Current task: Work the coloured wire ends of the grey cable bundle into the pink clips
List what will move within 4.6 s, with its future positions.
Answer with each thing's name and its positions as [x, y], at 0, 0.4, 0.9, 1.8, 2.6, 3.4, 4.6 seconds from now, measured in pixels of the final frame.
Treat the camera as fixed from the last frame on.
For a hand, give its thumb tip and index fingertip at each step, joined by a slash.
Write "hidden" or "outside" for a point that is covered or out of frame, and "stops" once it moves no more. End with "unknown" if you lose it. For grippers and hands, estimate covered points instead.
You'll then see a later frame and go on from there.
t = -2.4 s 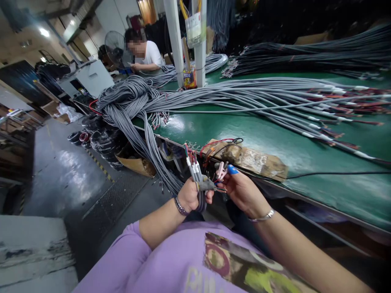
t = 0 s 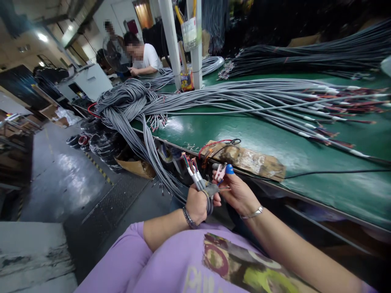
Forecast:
grey cable bundle with coloured wire ends: [199, 182] [198, 188] [207, 195] [200, 182] [199, 180] [202, 178] [198, 184]
left hand: [218, 183]/[215, 191] [217, 188]/[215, 198] [229, 206]/[219, 216] [220, 188]/[212, 192] [219, 185]/[212, 190] [219, 186]/[213, 190] [218, 190]/[211, 196]
right hand: [227, 162]/[211, 171] [230, 178]/[218, 187] [216, 200]/[219, 201] [229, 166]/[220, 175] [229, 163]/[220, 171] [231, 167]/[224, 175] [231, 170]/[219, 178]

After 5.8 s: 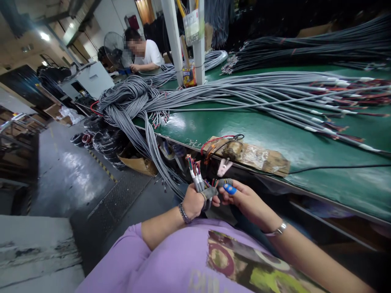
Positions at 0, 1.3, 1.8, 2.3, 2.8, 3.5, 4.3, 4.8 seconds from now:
grey cable bundle with coloured wire ends: [200, 185] [202, 187] [200, 186] [197, 185] [193, 184] [198, 178] [204, 177] [199, 181]
left hand: [218, 186]/[215, 195] [222, 192]/[218, 201] [219, 189]/[217, 198] [214, 184]/[213, 195] [209, 181]/[207, 188] [217, 181]/[213, 188] [224, 179]/[220, 185] [218, 181]/[216, 191]
right hand: [223, 186]/[219, 188] [218, 177]/[226, 183] [213, 184]/[214, 190] [214, 183]/[218, 190] [213, 186]/[218, 192] [229, 160]/[220, 169] [232, 158]/[216, 168] [226, 166]/[222, 171]

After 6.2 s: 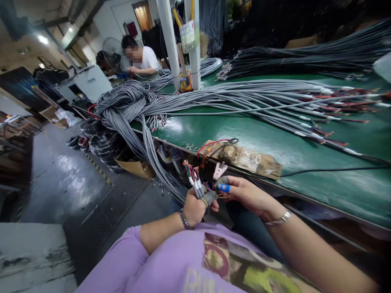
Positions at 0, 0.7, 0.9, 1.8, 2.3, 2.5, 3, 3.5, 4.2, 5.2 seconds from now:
grey cable bundle with coloured wire ends: [199, 190] [195, 184] [197, 180] [195, 186] [197, 191] [190, 184] [192, 182] [195, 181] [194, 188] [193, 185]
left hand: [218, 191]/[215, 201] [215, 184]/[211, 194] [215, 181]/[211, 189] [213, 185]/[209, 195] [215, 191]/[211, 201] [208, 183]/[207, 193] [210, 180]/[207, 190] [213, 178]/[212, 188] [212, 186]/[210, 197] [211, 182]/[208, 194]
right hand: [219, 187]/[220, 189] [226, 168]/[219, 176] [224, 167]/[219, 178] [229, 177]/[217, 184] [211, 184]/[214, 193] [213, 189]/[217, 194] [223, 168]/[216, 177] unknown

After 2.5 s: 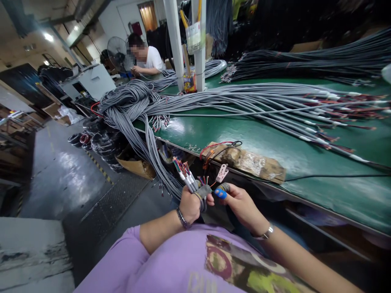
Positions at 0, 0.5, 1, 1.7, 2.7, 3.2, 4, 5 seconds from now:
grey cable bundle with coloured wire ends: [192, 186] [195, 184] [198, 182] [196, 189] [196, 186] [198, 182] [201, 191] [202, 182]
left hand: [211, 185]/[209, 195] [213, 182]/[209, 192] [216, 180]/[214, 190] [214, 188]/[212, 199] [214, 184]/[211, 196] [217, 180]/[213, 191] [220, 195]/[217, 204] [221, 182]/[218, 193]
right hand: [215, 191]/[219, 197] [226, 171]/[218, 180] unknown

